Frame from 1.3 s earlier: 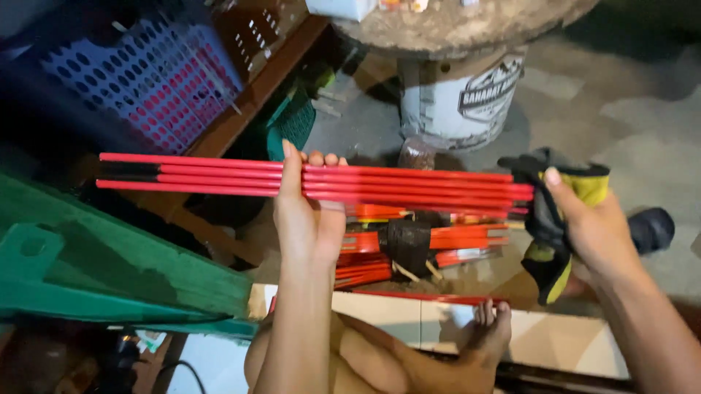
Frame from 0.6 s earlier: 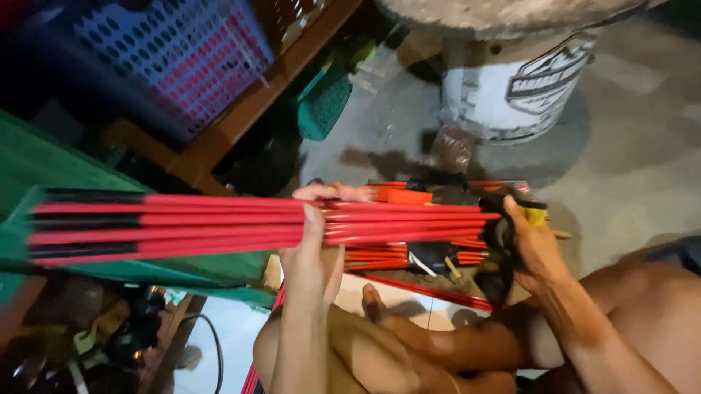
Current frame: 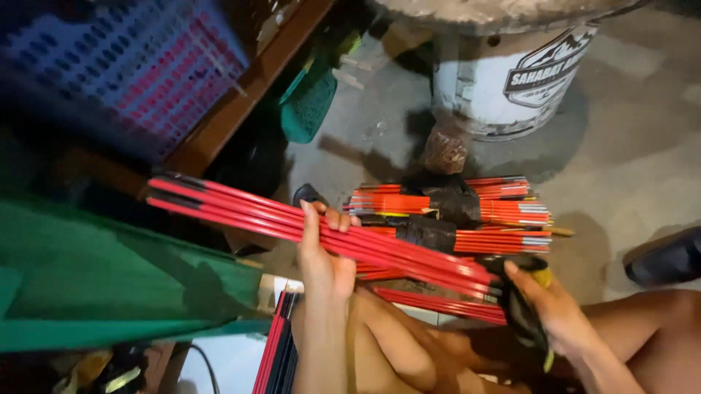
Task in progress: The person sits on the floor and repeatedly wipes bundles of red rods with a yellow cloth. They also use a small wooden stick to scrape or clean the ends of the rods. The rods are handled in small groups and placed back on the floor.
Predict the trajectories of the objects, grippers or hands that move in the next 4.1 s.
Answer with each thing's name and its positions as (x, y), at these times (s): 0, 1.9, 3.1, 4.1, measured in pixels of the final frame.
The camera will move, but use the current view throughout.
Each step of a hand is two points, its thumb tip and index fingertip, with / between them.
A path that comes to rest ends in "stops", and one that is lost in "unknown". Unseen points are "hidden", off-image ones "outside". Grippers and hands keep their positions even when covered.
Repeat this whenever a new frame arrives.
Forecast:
bundle of red rods with black ends: (329, 234) hidden (267, 350) (261, 269)
bundle of red rods with black ends: (440, 305) (440, 305) (440, 305) (408, 290)
yellow and black cloth: (526, 301) hidden (479, 208) (479, 208)
right hand: (509, 265)/(500, 261) (426, 249)/(414, 260) (485, 260)/(493, 265) (446, 308)/(446, 303)

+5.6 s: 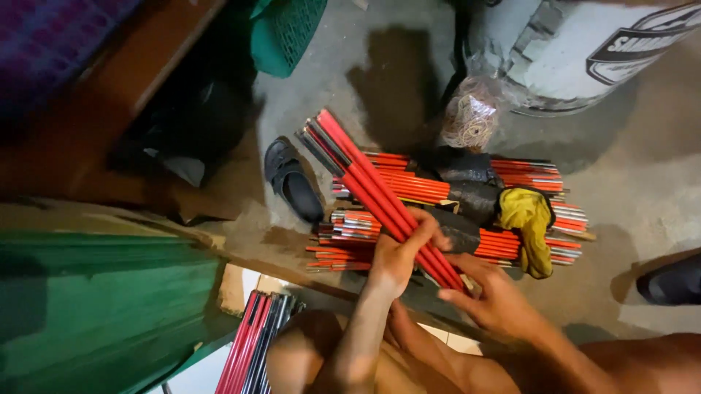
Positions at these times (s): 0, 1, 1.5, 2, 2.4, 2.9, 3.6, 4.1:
bundle of red rods with black ends: (389, 208) (453, 238) (489, 316) (513, 344) (486, 315) (455, 303) (446, 318) (424, 245)
yellow and black cloth: (527, 222) (549, 249) (650, 272) (523, 370) (480, 371) (467, 363) (462, 362) (550, 357)
left hand: (434, 222)/(435, 221) (451, 260)/(440, 250) (453, 296)/(480, 291) (460, 290)/(474, 294) (491, 234)/(497, 232) (481, 245)/(482, 244) (456, 253)/(481, 230) (330, 191)/(353, 191)
right hand: (443, 285)/(439, 264) (595, 222)/(576, 227) outside outside/(687, 325) (480, 353)/(502, 322) (474, 330)/(490, 299) (498, 327)/(523, 260) (538, 322)/(575, 241)

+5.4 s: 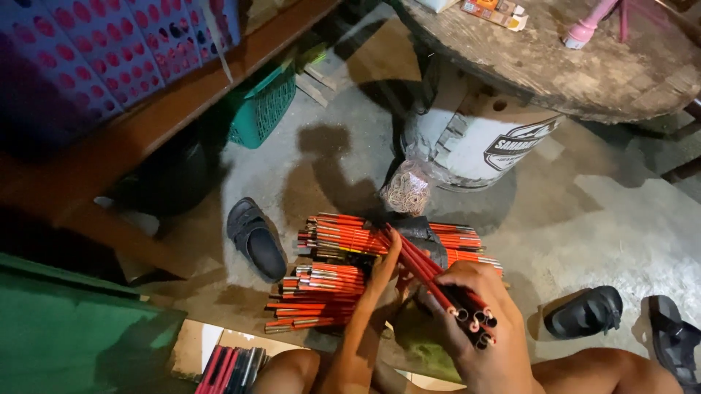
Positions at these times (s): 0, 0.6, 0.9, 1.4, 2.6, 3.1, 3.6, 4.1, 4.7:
bundle of red rods with black ends: (427, 274) (416, 278) (402, 284) (329, 277) (329, 304) (492, 355) outside outside outside
yellow and black cloth: (425, 339) (415, 341) (407, 351) (435, 303) (427, 280) stops
small wooden-handled tool: (499, 281) (499, 281) (499, 281) (499, 281) (543, 268) (525, 288) (505, 311) (481, 338) (516, 306)
left hand: (380, 243)/(386, 229) (387, 230)/(408, 241) (385, 235)/(408, 245) (318, 228)/(320, 212) (302, 247)/(304, 251) (476, 367)/(455, 389) unknown
right hand: (436, 300)/(439, 282) (417, 327)/(423, 291) (432, 354)/(401, 307) (424, 271)/(429, 258) (386, 336)/(364, 346) (511, 319)/(489, 312) (490, 386)/(462, 386) (448, 352)/(451, 332) (507, 294)/(487, 290)

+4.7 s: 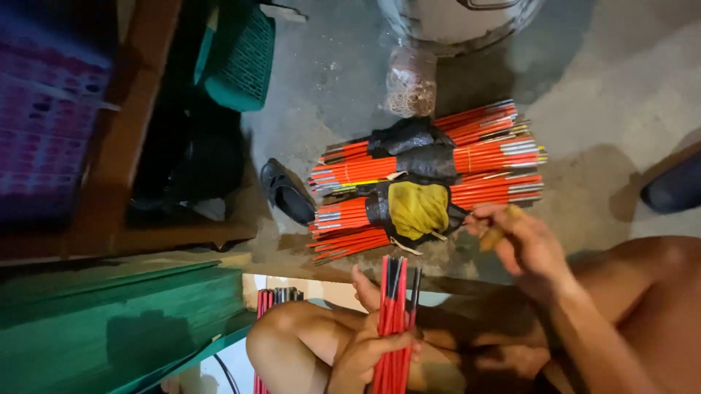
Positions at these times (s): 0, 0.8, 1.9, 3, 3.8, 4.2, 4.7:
bundle of red rods with black ends: (394, 348) (426, 342) (429, 329) stops
small wooden-handled tool: (492, 236) (490, 203) (472, 225) (480, 218) (479, 227) stops
left hand: (413, 333)/(413, 322) (458, 309)/(459, 302) (459, 304)/(457, 299) (458, 301)/(460, 309) (463, 301)/(455, 303) (458, 298)/(455, 296) (457, 303)/(456, 302)
right hand: (493, 217)/(472, 215) (480, 211)/(481, 177) (472, 224)/(469, 206) (483, 220)/(472, 197) (467, 228)/(466, 215) (472, 227)/(474, 213) (470, 230)/(470, 219)

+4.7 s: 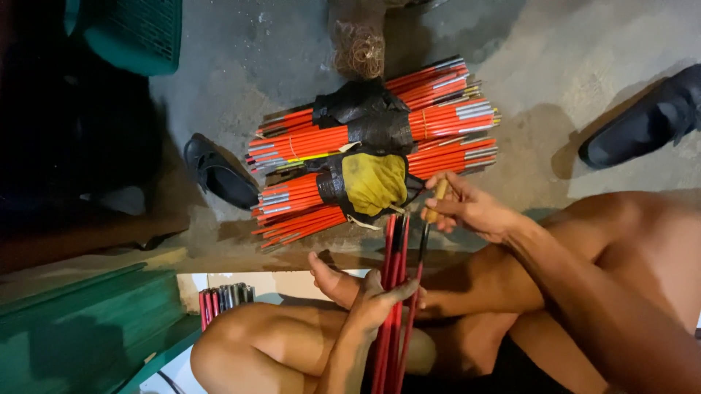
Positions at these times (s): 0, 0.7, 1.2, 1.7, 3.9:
bundle of red rods with black ends: (394, 310) (399, 314) (399, 312) (397, 310) (352, 326)
yellow and black cloth: (373, 183) (373, 183) (373, 183) (373, 183) (418, 189)
small wooden-handled tool: (436, 200) (439, 208) (442, 204) (444, 196) (418, 238)
left hand: (419, 284)/(417, 282) (427, 286)/(417, 285) (428, 283)/(406, 278) (420, 280)/(419, 281) (351, 385)/(380, 360)
right hand: (427, 206)/(427, 194) (428, 203)/(426, 199) (425, 202)/(438, 196) (428, 197)/(436, 190) (449, 164)/(445, 164)

